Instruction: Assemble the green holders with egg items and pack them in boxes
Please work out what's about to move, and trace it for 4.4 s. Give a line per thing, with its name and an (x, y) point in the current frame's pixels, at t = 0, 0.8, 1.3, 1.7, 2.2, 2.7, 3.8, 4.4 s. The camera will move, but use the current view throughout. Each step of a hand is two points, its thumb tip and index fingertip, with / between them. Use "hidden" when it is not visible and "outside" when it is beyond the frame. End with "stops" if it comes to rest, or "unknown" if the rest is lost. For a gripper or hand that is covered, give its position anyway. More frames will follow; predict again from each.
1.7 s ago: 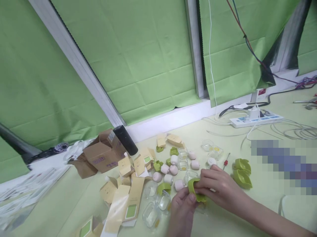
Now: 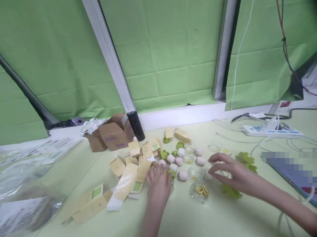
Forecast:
green holder: (171, 173) (184, 169) (193, 174) (194, 177) (199, 186) (206, 195) (235, 153) (235, 153)
green holder: (164, 155) (164, 155) (164, 155) (164, 155) (164, 155) (164, 155) (165, 149) (179, 180)
small yellow clip: hidden (202, 170) (195, 174) (196, 179) (197, 185) (198, 192) hidden hidden
left hand: (169, 174)/(171, 170) (176, 168)/(183, 165) (190, 176)/(195, 171) (195, 181)/(198, 174) (199, 184)/(202, 184) (199, 188)/(194, 191) (169, 173)/(172, 171) (171, 175)/(177, 175)
right hand: (215, 171)/(210, 171) (204, 166)/(199, 166) (201, 178)/(199, 183) (202, 179)/(199, 187) (208, 187)/(200, 187) (213, 204)/(202, 180) (162, 157)/(163, 148) (202, 191)/(202, 190)

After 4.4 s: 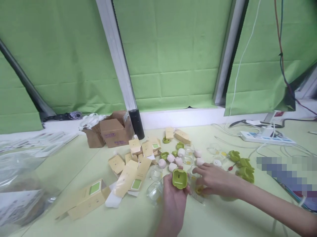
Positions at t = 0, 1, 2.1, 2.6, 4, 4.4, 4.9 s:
green holder: (180, 178) (190, 176) (197, 179) (197, 182) hidden (211, 154) (211, 154)
green holder: (164, 155) (164, 155) (164, 155) (164, 155) (164, 155) (165, 149) (165, 148)
left hand: (173, 172)/(179, 172) (188, 173)/(192, 172) (194, 175)/(198, 176) (198, 180)/(200, 181) (183, 177)/(185, 177) (170, 154)/(170, 151) (169, 144)/(166, 141)
right hand: (202, 190)/(201, 189) (194, 175)/(189, 175) (200, 175)/(199, 182) (202, 180)/(198, 185) (202, 168)/(203, 168) (201, 192)/(199, 195) (216, 167)/(210, 164)

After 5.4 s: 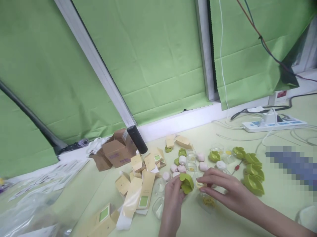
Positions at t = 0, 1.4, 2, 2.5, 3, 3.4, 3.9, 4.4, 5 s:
green holder: (186, 183) (205, 197) (223, 217) (208, 142) (206, 152) stops
green holder: (182, 153) (182, 153) (182, 153) (182, 153) (181, 153) (187, 183) (183, 186) (187, 182) (196, 187)
small yellow clip: (200, 185) hidden (208, 212) hidden hidden hidden hidden hidden hidden
left hand: (183, 176)/(190, 178) (206, 198)/(208, 198) (217, 217)/(203, 213) (197, 199)/(196, 198) unknown
right hand: (203, 189)/(196, 185) (206, 196)/(205, 199) (224, 231)/(205, 206) (207, 147)/(206, 139) (177, 154)/(176, 152) (189, 190)/(177, 172) (208, 205)/(207, 204) (197, 171)/(193, 166) (197, 187)/(200, 190)

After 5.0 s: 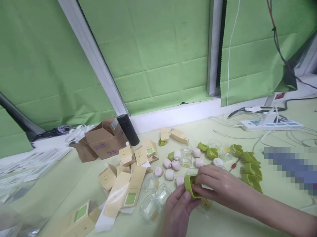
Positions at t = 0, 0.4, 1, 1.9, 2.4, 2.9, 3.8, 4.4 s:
green holder: (192, 186) (190, 185) (198, 193) (199, 175) (196, 151) (195, 140) stops
green holder: (162, 142) (162, 142) (162, 142) (162, 142) (162, 142) (165, 152) (174, 179) (175, 181)
small tan carton: (164, 134) (164, 134) (164, 134) (164, 134) (164, 134) (164, 134) (164, 151) (158, 148)
left hand: (190, 191)/(195, 183) (189, 189)/(192, 178) (191, 193)/(200, 189) (191, 192)/(189, 195) (176, 191)/(177, 196) (183, 191)/(184, 200) (165, 184)/(173, 181) (162, 182)/(173, 178)
right hand: (194, 188)/(197, 190) (196, 184)/(195, 185) (200, 187)/(201, 194) (201, 183)/(191, 165) (188, 140)/(188, 137) (154, 152)/(152, 147) (173, 156)/(172, 150) (205, 206)/(205, 209)

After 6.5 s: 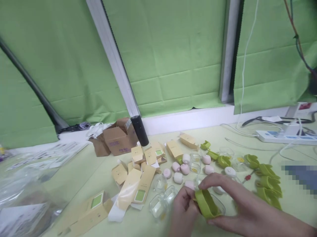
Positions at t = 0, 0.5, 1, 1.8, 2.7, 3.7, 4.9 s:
green holder: (207, 203) (202, 213) (197, 224) stops
green holder: (179, 159) (179, 156) (177, 150) (185, 179) (185, 180) (196, 187) (206, 208)
small yellow clip: hidden hidden hidden hidden (203, 173) hidden (209, 205)
right hand: (218, 223)/(200, 195) (175, 158)/(176, 155) (177, 146)/(173, 148) (215, 215)/(215, 214) (201, 168)/(195, 171) (199, 185)/(197, 189) (220, 232)/(200, 201)

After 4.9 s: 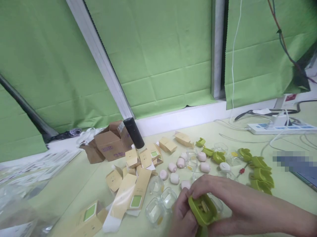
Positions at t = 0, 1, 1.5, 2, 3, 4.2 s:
green holder: (202, 209) (158, 181) (151, 194) (194, 181) (208, 209) (216, 222)
pale pink egg: (181, 163) (181, 163) (179, 164) (203, 171) (224, 223) (224, 225)
small yellow clip: (204, 207) (158, 181) (151, 194) hidden hidden hidden
left hand: (204, 203)/(197, 200) (150, 184)/(163, 181) (145, 199)/(153, 192) (187, 177)/(189, 170) unknown
right hand: (215, 235)/(194, 203) (211, 186)/(200, 173) (173, 168)/(174, 165) (206, 180)/(197, 164) outside/(216, 214) outside/(226, 226)

